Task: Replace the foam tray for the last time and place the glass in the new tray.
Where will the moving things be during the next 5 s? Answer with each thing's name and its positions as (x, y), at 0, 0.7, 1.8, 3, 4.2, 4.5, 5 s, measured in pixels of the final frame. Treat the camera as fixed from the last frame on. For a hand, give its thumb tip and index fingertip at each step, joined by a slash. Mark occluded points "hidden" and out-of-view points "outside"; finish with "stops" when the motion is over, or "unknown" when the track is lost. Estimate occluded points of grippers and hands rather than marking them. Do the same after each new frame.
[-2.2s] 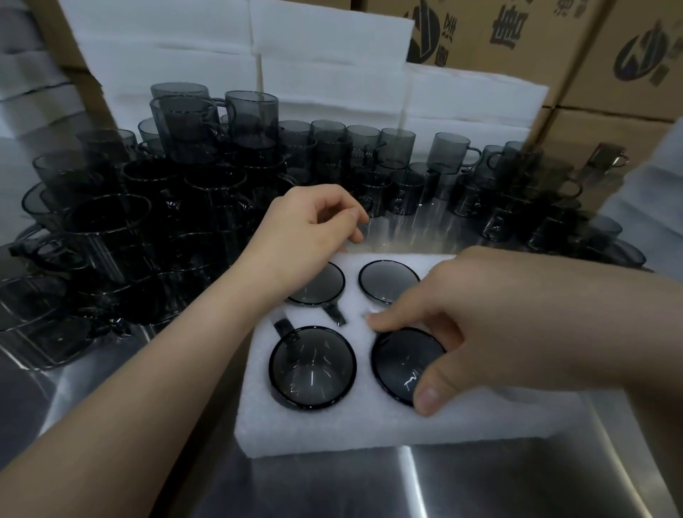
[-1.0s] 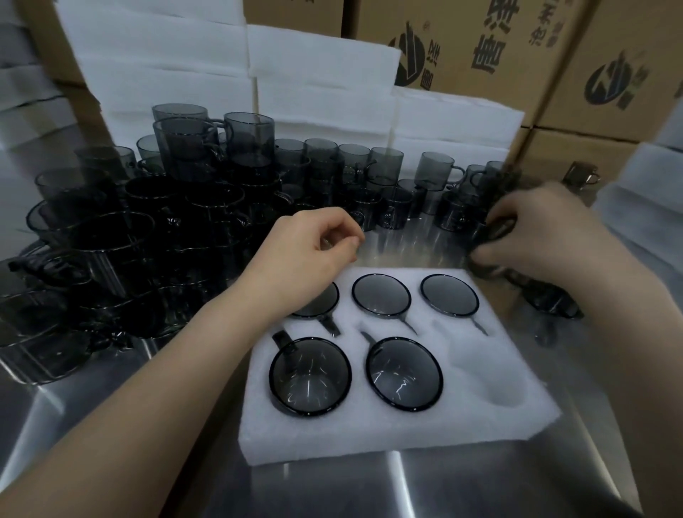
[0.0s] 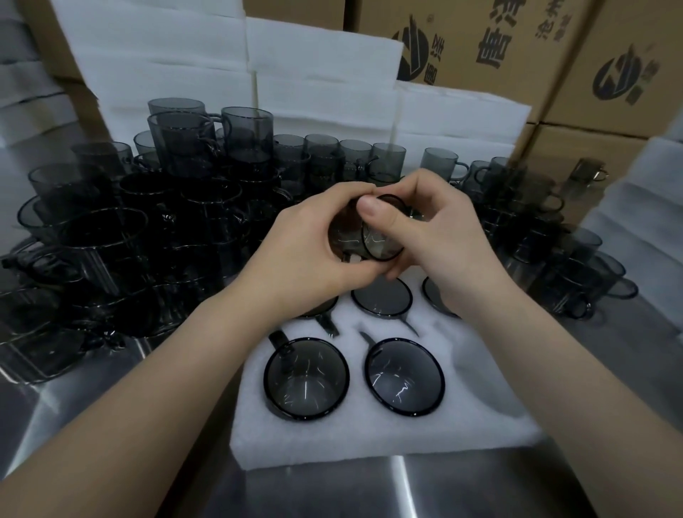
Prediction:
smoky gray glass mug: (365, 228) (358, 210) (365, 200) (367, 220) (381, 214) (382, 223) (397, 235)
left hand: (384, 262)/(385, 190) (375, 256)/(363, 182) (381, 226)/(367, 156) (382, 252)/(379, 176) (409, 268)/(386, 147) (391, 251)/(384, 159) (404, 275)/(418, 176)
right hand: (361, 204)/(377, 207) (358, 245)/(360, 188) (389, 180)/(355, 182) (356, 206)/(350, 188) (395, 167)/(346, 178) (391, 165)/(349, 172) (398, 179)/(357, 196)

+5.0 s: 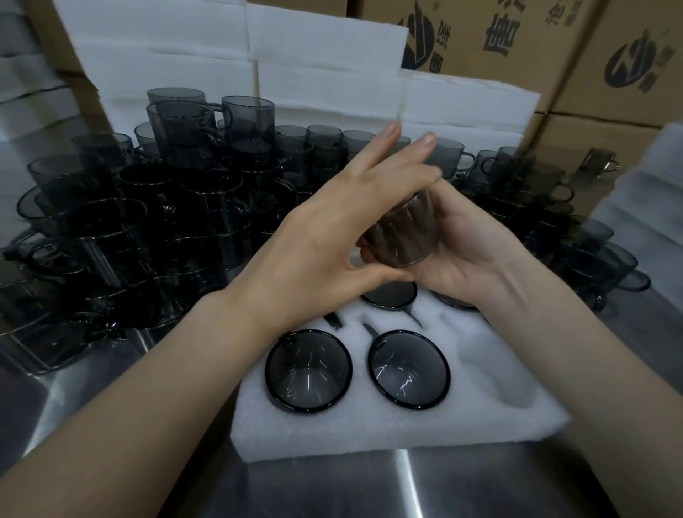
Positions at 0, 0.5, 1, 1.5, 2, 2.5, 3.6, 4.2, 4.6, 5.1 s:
smoky gray glass mug: (401, 224) (392, 211) (358, 203) (353, 183) (359, 194) (372, 212) (364, 204) (359, 195) (369, 208) (485, 293)
left hand: (408, 266)/(424, 163) (398, 239)/(409, 153) (336, 220)/(362, 178) (385, 211)/(348, 160) (402, 225)/(364, 147) (389, 263)/(382, 161) (409, 244)/(370, 191) (408, 224)/(367, 180) (373, 246)/(358, 171) (383, 246)/(370, 187)
right hand: (402, 166)/(360, 185) (389, 181)/(390, 185) (390, 183)/(398, 217) (419, 163)/(411, 189) (421, 150)/(397, 183) (419, 145)/(389, 187) (376, 203)/(365, 170) (391, 199)/(362, 155) (344, 239)/(357, 164) (493, 340)/(447, 251)

